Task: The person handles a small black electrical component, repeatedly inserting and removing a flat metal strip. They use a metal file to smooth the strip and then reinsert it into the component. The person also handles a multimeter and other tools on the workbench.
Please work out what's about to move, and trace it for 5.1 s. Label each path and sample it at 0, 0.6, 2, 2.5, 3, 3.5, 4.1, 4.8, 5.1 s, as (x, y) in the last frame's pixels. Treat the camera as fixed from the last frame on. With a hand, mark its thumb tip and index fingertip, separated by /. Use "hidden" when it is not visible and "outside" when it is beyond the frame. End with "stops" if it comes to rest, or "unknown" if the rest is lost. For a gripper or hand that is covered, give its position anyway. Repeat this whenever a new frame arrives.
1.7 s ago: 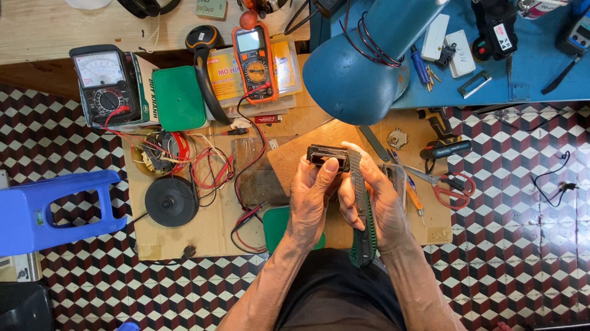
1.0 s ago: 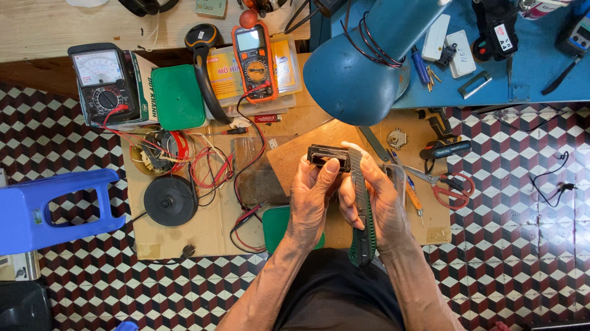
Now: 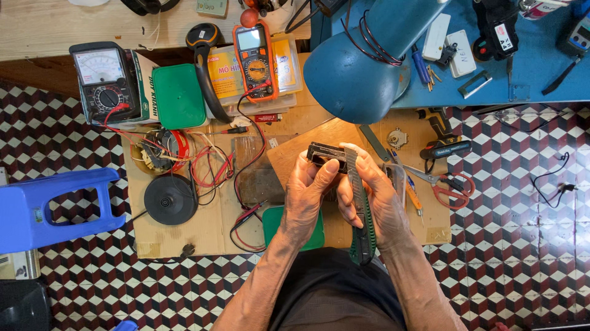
small black plastic bobbin: (327, 156) (325, 154) (286, 131) (237, 201) (209, 196) (196, 189) (202, 187) (218, 174) (206, 171)
green and black utility knife: (361, 209) (363, 211) (407, 230) (376, 196) stops
left hand: (330, 165)/(330, 156) (327, 163)/(329, 150) (305, 154)/(295, 126) (252, 202)/(225, 188) (203, 193)/(211, 191) (186, 188)/(193, 186) (193, 186)/(198, 181) (209, 171)/(212, 164) (192, 170)/(199, 163)
right hand: (364, 160)/(341, 147) (362, 161)/(340, 149) (388, 183)/(368, 176) (373, 174)/(382, 163) (238, 192)/(240, 188) (292, 142)/(295, 140) (249, 166)/(253, 147) (261, 174)/(250, 173) (282, 135)/(286, 135)

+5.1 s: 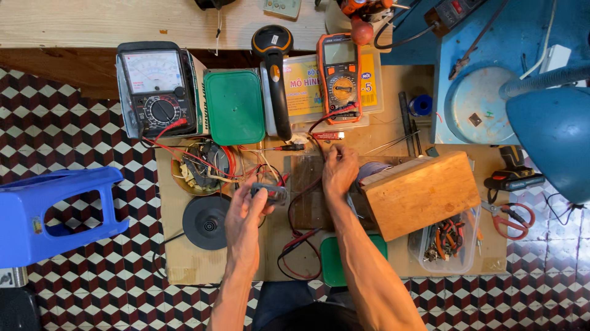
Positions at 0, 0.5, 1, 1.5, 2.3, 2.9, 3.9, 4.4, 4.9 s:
small black plastic bobbin: (270, 194) (276, 222) (271, 222) (253, 189) (428, 200) (418, 193) hidden hidden (418, 190)
flat slotted metal core strip: (528, 108) (528, 108) (528, 108) (528, 108) (528, 108) (541, 97) (422, 174) (421, 169) (412, 203)
left hand: (259, 195)/(254, 181) (265, 217)/(264, 211) (260, 219)/(262, 210) (241, 196)/(236, 178) (427, 206)/(402, 179) (421, 195)/(384, 179) (430, 209)/(431, 194) (426, 204)/(428, 188) (415, 231)/(410, 216)
right hand: (332, 147)/(335, 147) (331, 145)/(345, 151) (338, 143)/(348, 146) (356, 221)/(359, 213) outside/(584, 148) (549, 116)/(560, 108) (519, 200)/(497, 187) (476, 183)/(463, 174) (456, 217)/(448, 210)

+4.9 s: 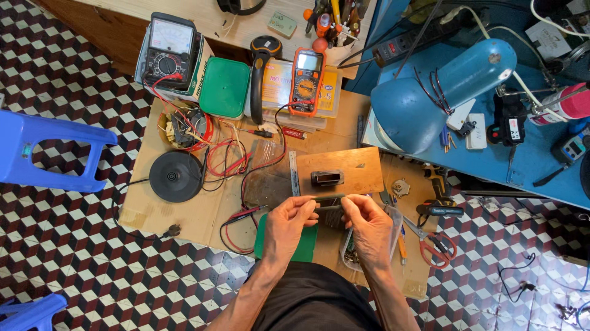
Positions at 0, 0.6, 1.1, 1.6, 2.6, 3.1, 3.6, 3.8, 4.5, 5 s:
small black plastic bobbin: (326, 178) (326, 178) (326, 178) (326, 178) (323, 177) (323, 177) (324, 178) (322, 177) (348, 175) (357, 183)
flat slotted metal core strip: (329, 202) (328, 175) (327, 174) (326, 174) (331, 174) (330, 176) (330, 176) (328, 176) (356, 173) (362, 180)
left hand: (312, 201)/(315, 197) (314, 174)/(314, 174) (312, 171)/(310, 175) (312, 171)/(309, 172) (329, 180)/(324, 170) (327, 181)/(322, 170) (329, 182)/(328, 169) (327, 181)/(327, 169) (346, 195)/(334, 157) (349, 188)/(349, 165)
right hand: (346, 199)/(344, 196) (345, 173)/(344, 175) (344, 169)/(341, 177) (343, 169)/(343, 174) (341, 174)/(344, 170) (340, 175)/(338, 179) (341, 169)/(339, 176) (340, 175)/(338, 175) (371, 184)/(366, 186) (377, 195)/(368, 194)

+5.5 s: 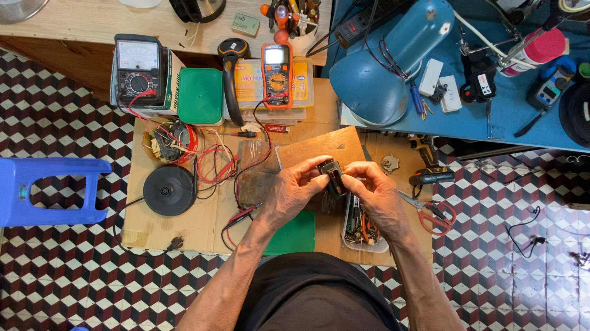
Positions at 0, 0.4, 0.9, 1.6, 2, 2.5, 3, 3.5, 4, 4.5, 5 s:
small black plastic bobbin: (334, 177) (337, 186) (336, 184) (332, 189) (332, 190) (329, 184) (330, 179) (329, 167) (326, 169) (332, 174) (338, 176)
left hand: (325, 179)/(328, 158) (330, 187)/(333, 170) (330, 184)/(333, 163) (324, 180)/(324, 177) (325, 178)/(325, 176) (319, 173)/(321, 171) (322, 178)/(321, 166) (318, 166)/(314, 150) (319, 173)/(325, 163) (332, 180)/(325, 168) (338, 179)/(335, 171)
right hand: (347, 180)/(345, 177) (349, 181)/(348, 178) (347, 181)/(344, 177) (343, 176)/(340, 172) (344, 170)/(338, 172) (351, 172)/(341, 168) (339, 173)/(338, 164) (341, 168)/(334, 156) (340, 169)/(332, 164) (345, 174)/(340, 162) (352, 173)/(340, 162)

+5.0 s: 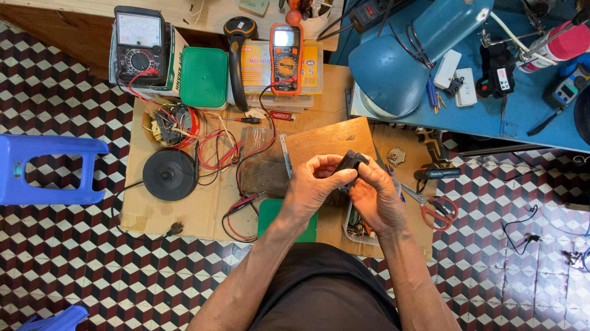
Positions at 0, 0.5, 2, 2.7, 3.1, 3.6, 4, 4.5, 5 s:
small black plastic bobbin: (349, 169) (337, 168) (331, 171) (340, 172) (340, 171) stops
flat slotted metal core strip: (354, 165) (338, 166) (333, 169) (343, 171) stops
tiny thin metal strip: (350, 137) (350, 137) (354, 143) (355, 153) (362, 150) (358, 155) (367, 153) stops
left hand: (351, 173)/(348, 164) (328, 177)/(330, 163) (325, 169)/(326, 156) (339, 171)/(343, 158) (339, 169)/(343, 157) (337, 168)/(343, 155) (335, 166)/(340, 154) stops
right hand: (366, 167)/(352, 155) (343, 175)/(345, 161) (354, 149)/(357, 143) (359, 154)/(354, 157) (366, 152)/(360, 155) (367, 155)/(358, 149) (373, 152)/(365, 151) (372, 154)/(370, 146) (375, 152)/(372, 148)

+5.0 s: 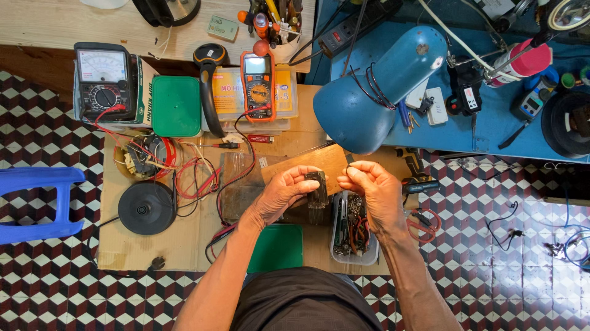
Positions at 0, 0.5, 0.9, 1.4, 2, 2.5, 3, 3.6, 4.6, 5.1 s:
small black plastic bobbin: (317, 188) (316, 187) (316, 186) (317, 185) (297, 182) (285, 182) stops
flat slotted metal core strip: (320, 187) (319, 186) (319, 185) (320, 184) (301, 183) (290, 183) stops
tiny thin metal strip: (346, 170) (345, 163) (345, 163) (344, 165) (347, 170) (355, 190) (340, 198) (331, 194) (335, 196) (333, 200)
small dark metal pliers: hidden hidden hidden hidden hidden hidden hidden (350, 203) (343, 213) (341, 213)
left hand: (313, 184)/(321, 173) (313, 183)/(320, 171) (313, 182)/(321, 171) (312, 181)/(319, 170) (303, 175)/(287, 150) (351, 186)/(354, 184) (333, 197)/(338, 191) (323, 200)/(327, 191) (327, 200)/(333, 196) (330, 204)/(334, 203)
right hand: (353, 169)/(350, 165) (355, 166)/(349, 158) (353, 164)/(352, 153) (354, 163)/(353, 152) (356, 172)/(359, 159) (361, 192)/(366, 178) (375, 210)/(373, 197) (344, 211)/(351, 206) (340, 227)/(341, 192) (339, 226)/(338, 198)

